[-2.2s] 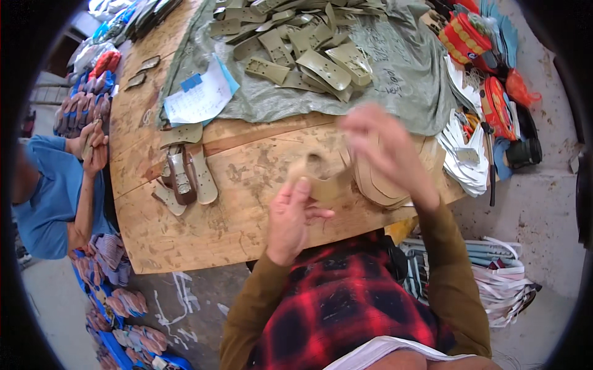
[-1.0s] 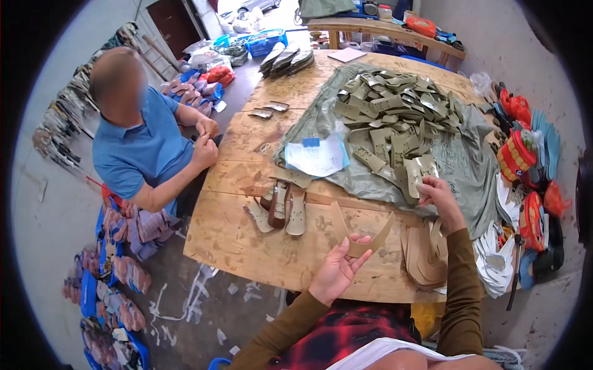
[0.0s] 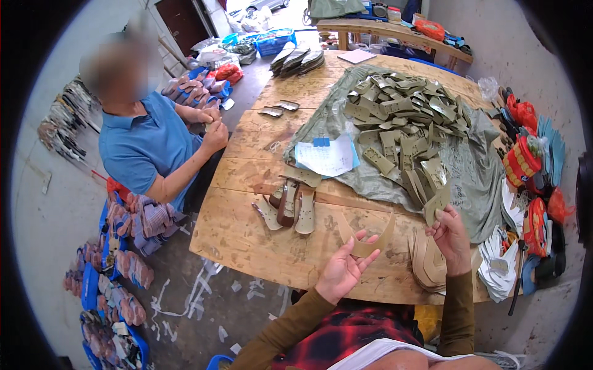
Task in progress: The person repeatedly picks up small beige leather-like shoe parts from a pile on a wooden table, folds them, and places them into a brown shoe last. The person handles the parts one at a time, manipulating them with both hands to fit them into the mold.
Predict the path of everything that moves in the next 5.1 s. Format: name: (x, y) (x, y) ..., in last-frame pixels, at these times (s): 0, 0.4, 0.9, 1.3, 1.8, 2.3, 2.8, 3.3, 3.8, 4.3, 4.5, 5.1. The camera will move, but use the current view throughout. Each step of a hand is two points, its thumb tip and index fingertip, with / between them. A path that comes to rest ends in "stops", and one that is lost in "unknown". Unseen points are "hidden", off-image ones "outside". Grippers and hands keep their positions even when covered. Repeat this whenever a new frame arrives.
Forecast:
tan V-shaped leather strip: (366, 248) (367, 249) (371, 250) (375, 257) (375, 258) (375, 258) (376, 255) (391, 263) (396, 259) (381, 256) (391, 231) (385, 245)
olive perforated shoe shank piece: (437, 203) (437, 217) (436, 227) (409, 250) (402, 254) (401, 254) (400, 264) (392, 268) (393, 263) (388, 259) (399, 251) (388, 267)
left hand: (350, 238)/(364, 233) (352, 238)/(367, 233) (356, 236)/(372, 231) (369, 245)/(385, 241) (370, 248)/(388, 245) (372, 248)/(389, 246) (374, 249)/(390, 247) (376, 262)/(377, 258) (373, 262)/(380, 256) (374, 261)/(375, 252) (379, 243)/(393, 242) (387, 252)/(394, 251)
right hand: (440, 211)/(435, 201) (439, 226)/(434, 217) (436, 236)/(433, 225) (401, 263)/(407, 246) (395, 267)/(401, 250) (395, 268)/(400, 249) (393, 276)/(399, 262) (392, 282)/(392, 271) (387, 278)/(390, 267) (389, 271)/(389, 261) (388, 266)/(392, 247) (380, 283)/(380, 265)

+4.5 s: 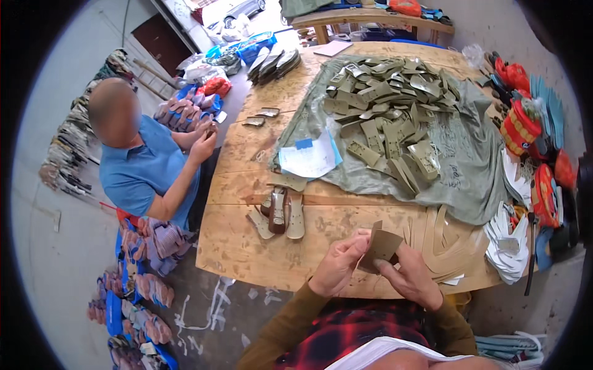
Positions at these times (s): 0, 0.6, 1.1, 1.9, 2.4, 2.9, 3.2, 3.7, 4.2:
tan V-shaped leather strip: (376, 228) (371, 244) (369, 250) (367, 258) (383, 237) (370, 254) (363, 228) (377, 247) (385, 248)
olive perforated shoe shank piece: (381, 251) (372, 267) (371, 274) (377, 260) (377, 258) (371, 258) (352, 263) (357, 276) (365, 266)
left hand: (362, 243)/(379, 239) (371, 251)/(381, 249) (369, 250)/(370, 259) (380, 269)/(384, 240) (374, 264)/(377, 238) (368, 259)/(367, 240) (356, 258)/(351, 252) (359, 272)/(356, 265) (360, 260)/(359, 259)
right hand: (378, 264)/(380, 244) (370, 283)/(369, 264) (372, 289)/(370, 271) (378, 270)/(375, 259) (382, 265)/(377, 248) (381, 266)/(374, 246) (391, 256)/(388, 238) (379, 248)/(372, 245) (377, 251)/(373, 245)

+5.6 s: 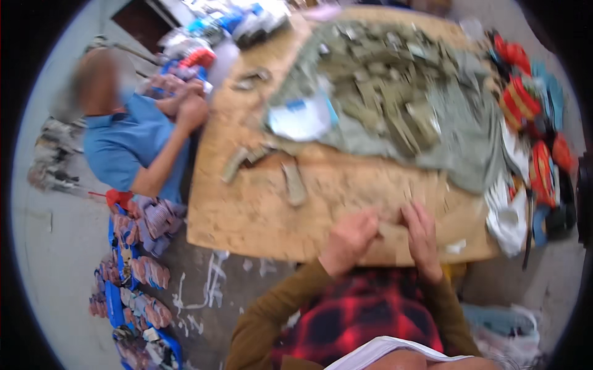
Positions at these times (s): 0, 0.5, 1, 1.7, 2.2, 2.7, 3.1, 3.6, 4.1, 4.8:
tan V-shaped leather strip: (391, 222) (386, 223) (391, 223) (363, 231) (306, 193) (258, 185) stops
olive perforated shoe shank piece: (387, 230) (368, 234) (383, 230) (370, 244) (314, 204) (264, 190) stops
tan V-shaped leather strip: hidden hidden hidden hidden hidden (431, 224) (389, 212) (346, 203) (349, 203) (369, 206)
olive perforated shoe shank piece: (423, 120) (423, 120) (423, 120) (423, 120) (423, 120) (423, 120) (423, 120) (424, 116) (435, 134) (430, 184)
left hand: (369, 230)/(374, 222) (364, 232)/(365, 226) (367, 230)/(372, 221) (377, 247)/(380, 241) (318, 207)/(309, 191) (365, 215)/(363, 200) (374, 206)/(386, 208) (331, 199)/(344, 189) (331, 195)/(347, 187) (350, 192)/(368, 182)
right hand: (407, 214)/(402, 207) (405, 214)/(393, 219) (405, 216)/(390, 218) (383, 224)/(384, 234) (434, 213)/(435, 208) (441, 226)/(447, 225) (405, 197)/(406, 192) (433, 126)/(435, 125) (433, 139)/(428, 130) (423, 194)/(423, 183)

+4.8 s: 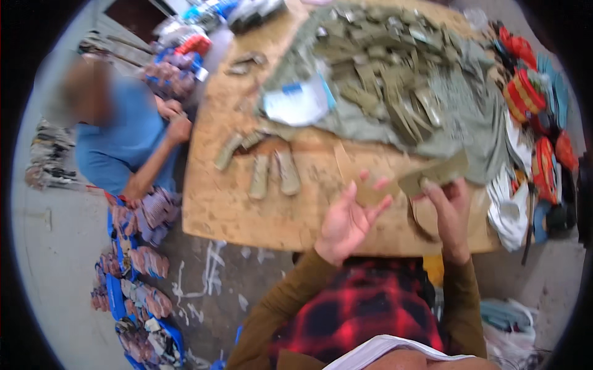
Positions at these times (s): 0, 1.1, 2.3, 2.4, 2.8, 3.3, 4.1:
tan V-shaped leather strip: (369, 194) (362, 192) (399, 201) (401, 201) (389, 201) (371, 190) (359, 225)
olive perforated shoe shank piece: (434, 174) (395, 198) (391, 218) (390, 218) (377, 211) (380, 206) (371, 227)
left hand: (349, 179)/(368, 169) (361, 197)/(379, 186) (375, 207)/(376, 198) (375, 211)/(379, 200) (354, 207)/(357, 205) (349, 200)/(369, 188) (372, 195)/(376, 197)
right hand: (426, 184)/(426, 173) (388, 212)/(391, 194) (399, 223)/(399, 212) (397, 224)/(397, 211) (388, 220)/(388, 207) (383, 221)/(381, 201) (375, 242)/(370, 221)

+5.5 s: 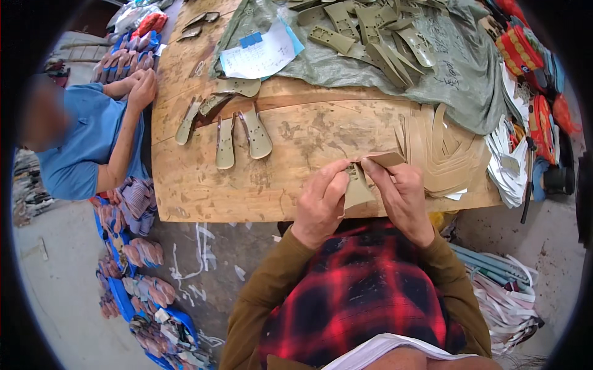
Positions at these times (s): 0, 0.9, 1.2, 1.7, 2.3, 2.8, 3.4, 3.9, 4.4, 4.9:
tan V-shaped leather strip: (378, 160) (367, 155) (347, 177) (302, 171) (267, 124) stops
olive perforated shoe shank piece: (357, 187) (353, 168) (364, 191) (320, 181) (258, 125) stops
tan V-shaped leather strip: hidden hidden hidden hidden (424, 178) (424, 176) (424, 174) (422, 174) (426, 162) (360, 109)
left hand: (342, 185)/(347, 174) (352, 168)/(350, 157) (368, 194)/(372, 187) (319, 187)/(314, 184) (272, 140)/(264, 123) (416, 167)/(408, 163) (388, 156)/(386, 155) (408, 172)/(403, 159) (430, 189)/(424, 179) (311, 148)/(318, 155)
right hand: (368, 163)/(364, 158) (415, 154)/(395, 147) (377, 171)/(371, 175) (399, 152)/(392, 162) (430, 181)/(438, 178) (430, 179)/(439, 176) (425, 173)/(432, 154) (425, 177)/(434, 172) (433, 186)/(440, 179) (389, 84)/(398, 70)

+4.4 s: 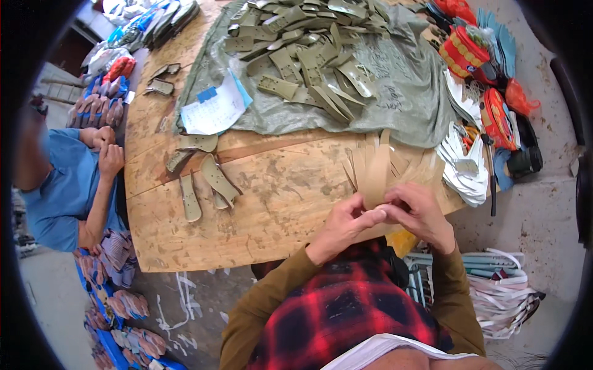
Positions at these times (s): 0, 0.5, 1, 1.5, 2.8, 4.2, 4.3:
tan V-shaped leather strip: (373, 190) (306, 152) (305, 150) (305, 168) (176, 185) (252, 196) (258, 201)
tan V-shaped leather strip: hidden hidden hidden hidden (322, 198) (315, 210) (315, 210)
olive perforated shoe shank piece: hidden (322, 98) (325, 104) (325, 104) (325, 104) (337, 87) (342, 88)
left hand: (381, 213)/(376, 205) (267, 193)/(275, 198) (304, 157)/(294, 150) (306, 176)/(311, 170) (192, 202)/(182, 176) (229, 197)/(243, 180) (232, 199)/(248, 182)
right hand: (383, 210)/(389, 202) (335, 121)/(342, 106) (320, 148)/(321, 133) (313, 162)/(312, 154) (302, 167)/(303, 162) (358, 93)/(366, 103) (361, 84)/(369, 91)

